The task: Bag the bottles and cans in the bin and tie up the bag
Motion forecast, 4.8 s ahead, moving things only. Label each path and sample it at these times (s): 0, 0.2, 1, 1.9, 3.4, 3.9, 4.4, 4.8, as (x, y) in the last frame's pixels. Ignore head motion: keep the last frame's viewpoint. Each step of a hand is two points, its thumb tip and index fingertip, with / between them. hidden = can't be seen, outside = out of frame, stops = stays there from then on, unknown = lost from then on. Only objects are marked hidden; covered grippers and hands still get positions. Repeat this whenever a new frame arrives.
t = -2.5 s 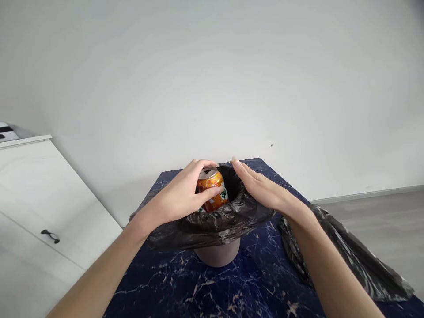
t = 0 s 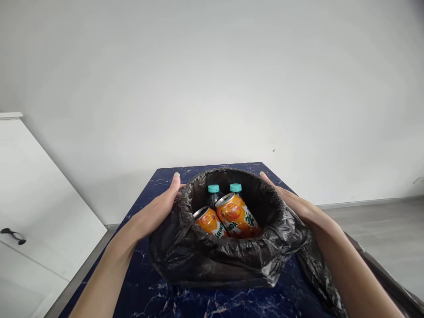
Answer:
black trash bag with bottles and cans: (229, 238) (229, 238) (230, 233) (227, 228) (228, 207) (233, 197) (234, 199) (233, 201)
right hand: (259, 179)/(248, 186) (259, 177)/(247, 178) (275, 167)/(285, 159) (278, 160)/(275, 166) (312, 150)/(309, 162) (314, 153)/(316, 163) (308, 167)/(310, 177) (287, 178)/(285, 175)

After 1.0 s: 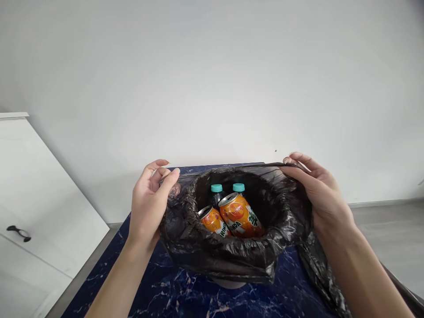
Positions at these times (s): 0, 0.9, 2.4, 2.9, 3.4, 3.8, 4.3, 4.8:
black trash bag with bottles and cans: (234, 231) (231, 227) (231, 206) (236, 196) (237, 199) (237, 200) (237, 204) (235, 195)
left hand: (182, 169)/(171, 165) (161, 165)/(148, 168) unknown
right hand: (279, 166)/(289, 158) (282, 159)/(278, 166) (316, 150)/(314, 162) (319, 152)/(321, 163) (312, 166)/(314, 176) (291, 178)/(289, 174) (293, 208)/(262, 170) (310, 151)/(284, 151)

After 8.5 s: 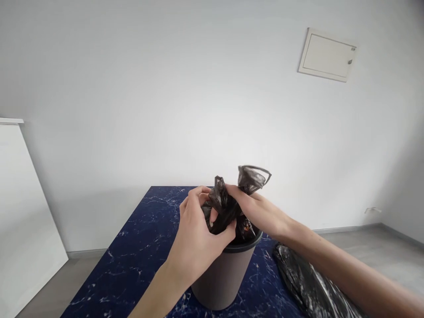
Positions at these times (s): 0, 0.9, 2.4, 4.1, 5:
black trash bag with bottles and cans: (232, 212) (234, 215) (212, 219) (283, 214) (275, 217)
left hand: (232, 221)/(211, 193) (230, 212)/(232, 216) (203, 193)/(204, 193) (231, 261)/(222, 256) (235, 257)/(234, 246)
right hand: (220, 184)/(216, 215) (242, 196)/(233, 201) (215, 220)/(221, 214) (297, 200)/(298, 203) (290, 207)/(295, 203)

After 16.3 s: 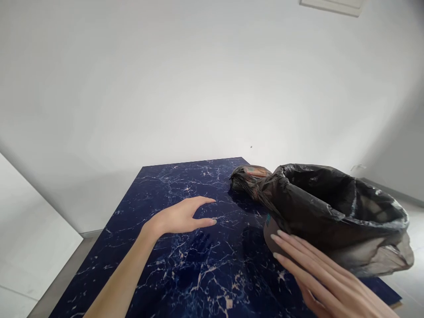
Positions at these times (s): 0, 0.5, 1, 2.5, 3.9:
left hand: (217, 221)/(216, 201) (227, 208)/(232, 206) (222, 215)/(226, 212) (218, 240)/(213, 215) (217, 241)/(212, 214)
right hand: (308, 279)/(274, 260) (222, 250)/(209, 236) (207, 226)/(200, 211) (208, 223)/(204, 210) (208, 223)/(204, 209)

